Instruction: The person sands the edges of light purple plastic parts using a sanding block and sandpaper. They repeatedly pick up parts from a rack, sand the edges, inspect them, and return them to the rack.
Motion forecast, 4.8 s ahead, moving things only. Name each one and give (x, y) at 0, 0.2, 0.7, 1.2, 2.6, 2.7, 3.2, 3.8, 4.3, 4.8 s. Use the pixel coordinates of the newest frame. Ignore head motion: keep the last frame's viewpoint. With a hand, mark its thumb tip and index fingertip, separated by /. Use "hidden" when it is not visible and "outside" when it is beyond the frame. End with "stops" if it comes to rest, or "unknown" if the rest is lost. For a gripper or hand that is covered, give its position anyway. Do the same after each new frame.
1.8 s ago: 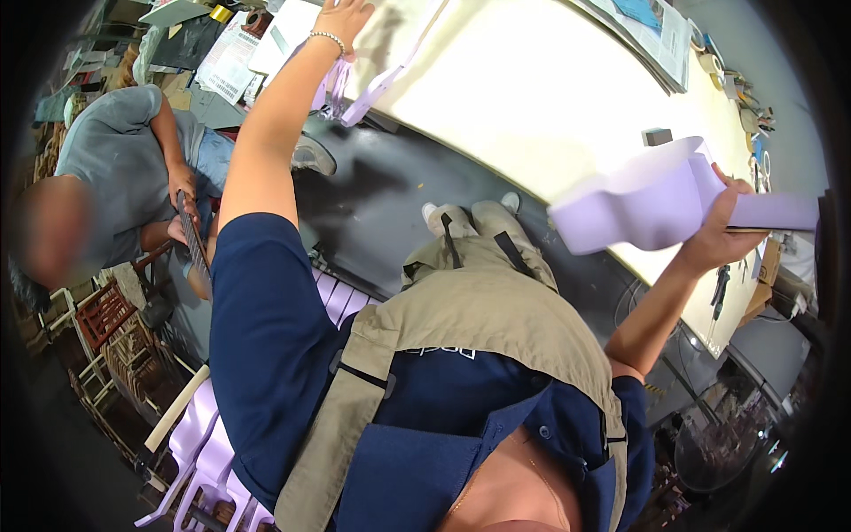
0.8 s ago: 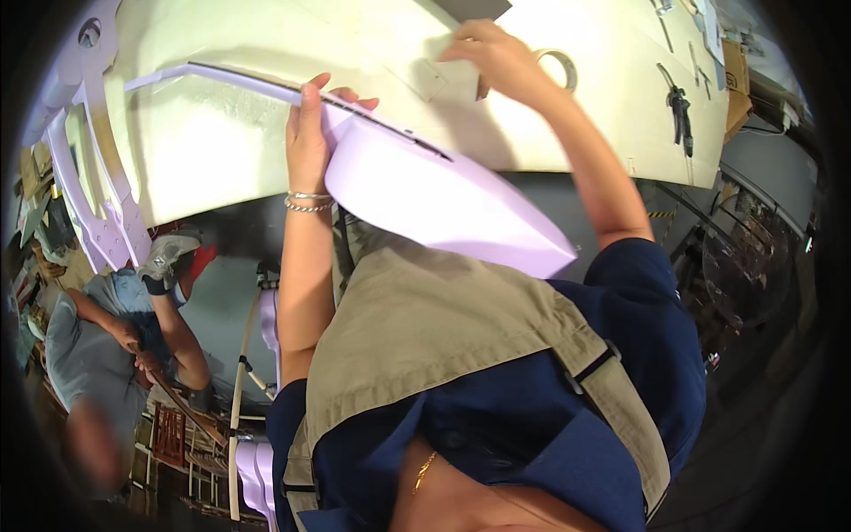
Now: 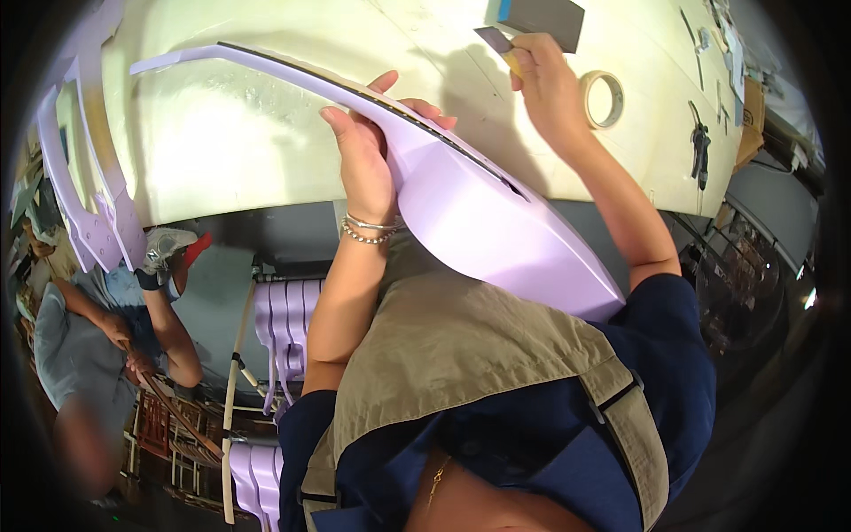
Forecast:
yellow-handled scraper knife: (505, 52) (450, 40) (475, 95) (412, 57) (345, 97) (333, 91) (339, 91) (397, 113) (418, 118) (434, 129)
left hand: (316, 109)/(396, 77) (326, 102)/(391, 75) (316, 57)/(370, 48) (333, 46)/(358, 62) (338, 51)/(358, 57) (336, 52)/(355, 58) (333, 51)/(352, 59) (337, 46)/(355, 58) (335, 46)/(354, 55) (328, 48)/(347, 62)
right hand: (507, 59)/(510, 47) (443, 66)/(465, 31) (463, 134)/(458, 118) (457, 62)/(430, 54) (419, 79)/(425, 71) (412, 73)/(420, 66) (425, 75)/(426, 69) (456, 102)/(452, 104) (479, 101)/(483, 99) (489, 118)/(494, 110)

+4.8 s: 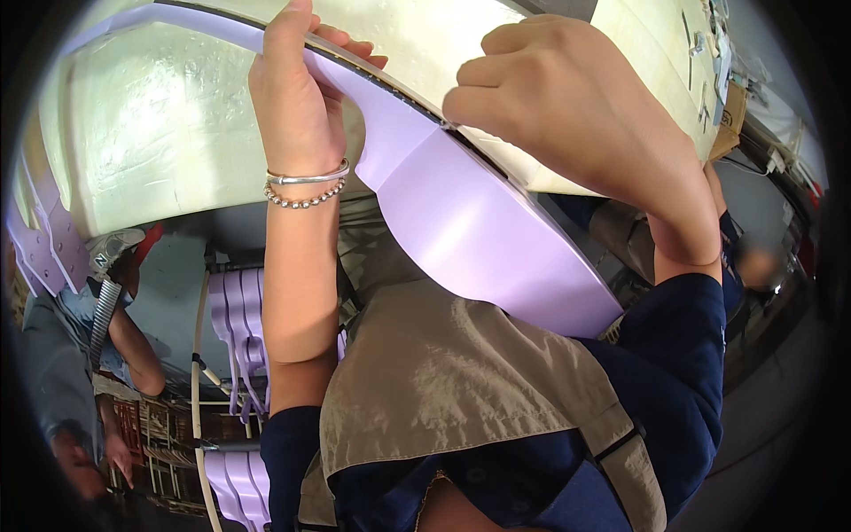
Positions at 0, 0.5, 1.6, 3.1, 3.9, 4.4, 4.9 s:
light purple guitar: (428, 180) (427, 174) (422, 185) (427, 181) (437, 163) stops
yellow-handled scraper knife: (448, 126) (447, 120) hidden (545, 138) outside outside outside
left hand: (289, 8)/(313, 26) (288, 2)/(317, 21) (276, 10)/(300, 32) (277, 4)/(308, 30) (413, 92)/(375, 50) (392, 93)/(385, 60) (390, 89)/(396, 58)
right hand: (505, 110)/(511, 101) (494, 105)/(503, 99) (509, 136)/(516, 133) (513, 175)/(495, 144) outside outside outside

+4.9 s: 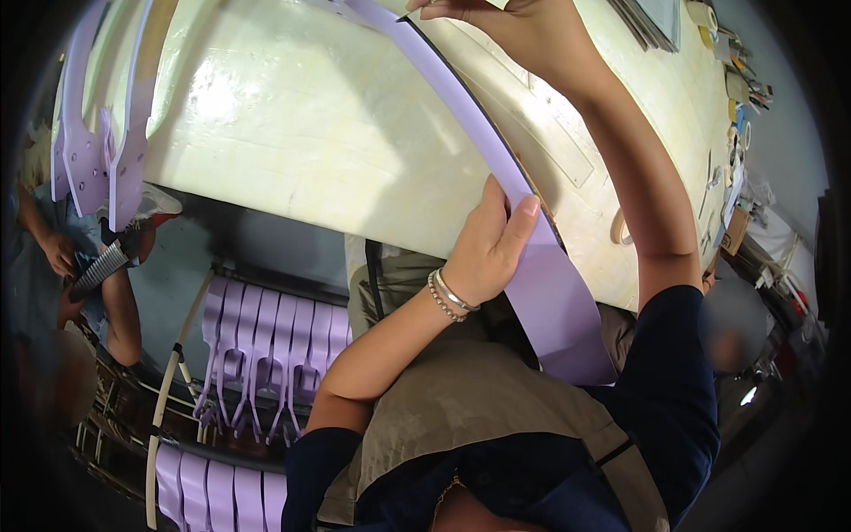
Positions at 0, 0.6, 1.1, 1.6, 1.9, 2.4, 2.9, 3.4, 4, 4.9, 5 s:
light purple guitar: (539, 259) (541, 263) (540, 261) (537, 264) (533, 261) (526, 268) (529, 264) (521, 261) (525, 259) (532, 263) (533, 261)
yellow-handled scraper knife: (415, 11) (495, 43) (590, 135) (617, 200) (629, 230) (640, 263) hidden hidden hidden (626, 69) (626, 69)
dark sanding block with blue edge: (645, 134) (645, 134) (645, 134) (645, 134) (645, 134) (645, 134) (618, 141) (594, 228) (588, 228) (483, 86) (509, 118)
left hand: (529, 199)/(520, 167) (508, 187)/(512, 156) (504, 179)/(514, 158) (496, 175)/(509, 156) (493, 173)/(512, 157) (487, 166)/(506, 152) (543, 204)/(505, 152) (490, 162)/(502, 150) (491, 161)/(510, 152) (497, 174)/(517, 168) (497, 177)/(512, 168)
right hand: (433, 14)/(424, 5) (475, 56)/(465, 45) (531, 145)/(526, 123) (556, 186)/(549, 174) (566, 214)/(553, 193) (590, 238)/(583, 218) (609, 154)/(633, 106) (609, 220)/(590, 172) (587, 225)/(589, 186) (479, 36)/(479, 19) (503, 63)/(495, 44)

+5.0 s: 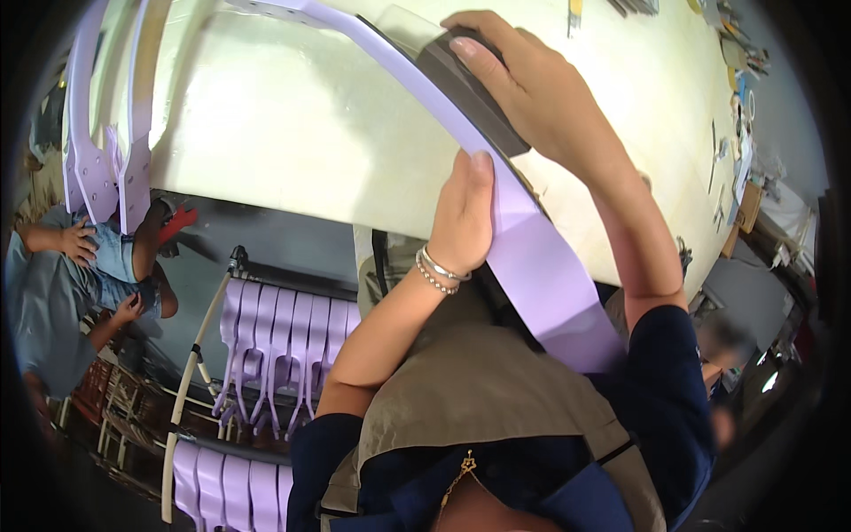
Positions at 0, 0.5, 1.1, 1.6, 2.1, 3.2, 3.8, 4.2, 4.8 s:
light purple guitar: (521, 237) (520, 237) (520, 236) (616, 106) (407, 66) (388, 123) (388, 124) (405, 126) (411, 121)
yellow-handled scraper knife: (574, 13) (574, 13) (574, 13) (574, 13) (574, 13) (574, 13) (604, 36) (602, 61) (587, 144)
dark sanding block with blue edge: (472, 90) (431, 52) outside (584, 33) (649, 76) stops
left hand: (473, 152)/(495, 145) (474, 149)/(501, 140) (500, 148)/(500, 144) (733, 223)/(750, 212) (524, 261)/(536, 255) (509, 158)/(499, 155) (509, 155)/(500, 159) (513, 161)/(502, 155) (521, 157)/(508, 158)
right hand: (452, 36)/(450, 22) (427, 24)/(423, 3) outside (722, 378)/(777, 363) (536, 230)/(539, 204) (556, 146)/(559, 127) (598, 25)/(583, 10) (576, 15)/(578, 11) (536, 138)/(529, 121)

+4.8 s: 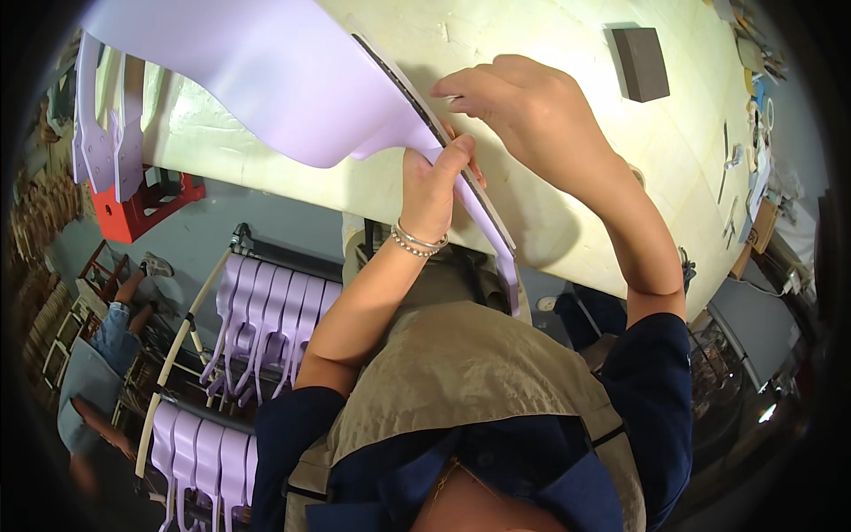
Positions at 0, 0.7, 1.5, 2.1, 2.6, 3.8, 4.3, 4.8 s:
light purple guitar: (352, 104) (373, 99) (378, 97) (378, 98) (378, 95) (374, 98) (368, 96) (348, 97)
yellow-handled scraper knife: (455, 98) (547, 57) (551, 65) (436, 107) (444, 126) (445, 127) (451, 139) (526, 197)
left hand: (468, 138)/(459, 139) (477, 137)/(470, 143) (475, 137)/(475, 150) (425, 149)/(474, 144) (409, 144)/(477, 133) (395, 132)/(473, 137) (401, 132)/(469, 137) (396, 135)/(455, 142)
right hand: (474, 115)/(462, 96) (472, 102)/(445, 85) (474, 104)/(447, 87) (480, 111)/(458, 98) (487, 132)/(467, 119) (486, 131)/(471, 119) (490, 143)/(477, 133) (503, 207)/(497, 182)

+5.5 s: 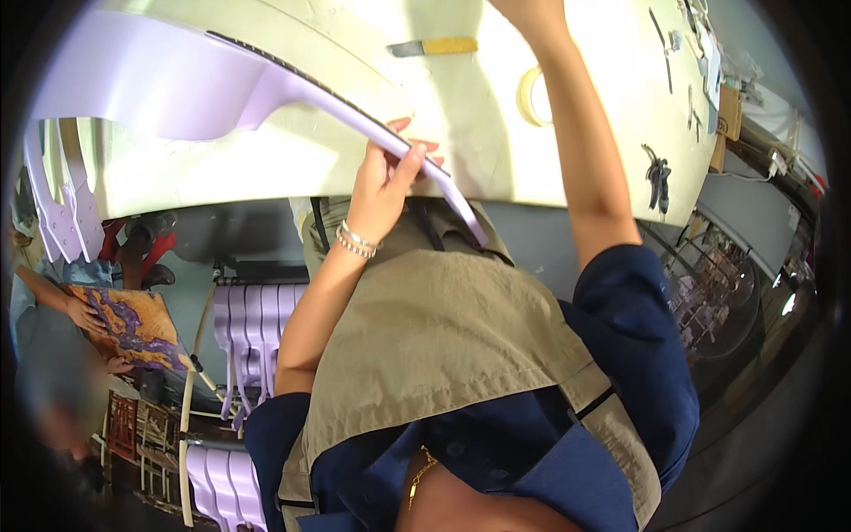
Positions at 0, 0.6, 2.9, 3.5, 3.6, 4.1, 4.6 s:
light purple guitar: (233, 82) (237, 84) hidden hidden hidden (224, 97) (227, 101)
dark sanding block with blue edge: hidden hidden (458, 161) (355, 104) (379, 118) (323, 83) (323, 75)
left hand: (418, 147)/(407, 124) (261, 103)/(259, 54) unknown
right hand: outside outside (431, 149)/(445, 109) (333, 80)/(355, 36) (358, 90)/(376, 50) (303, 44)/(325, 9) (304, 52)/(330, 22)

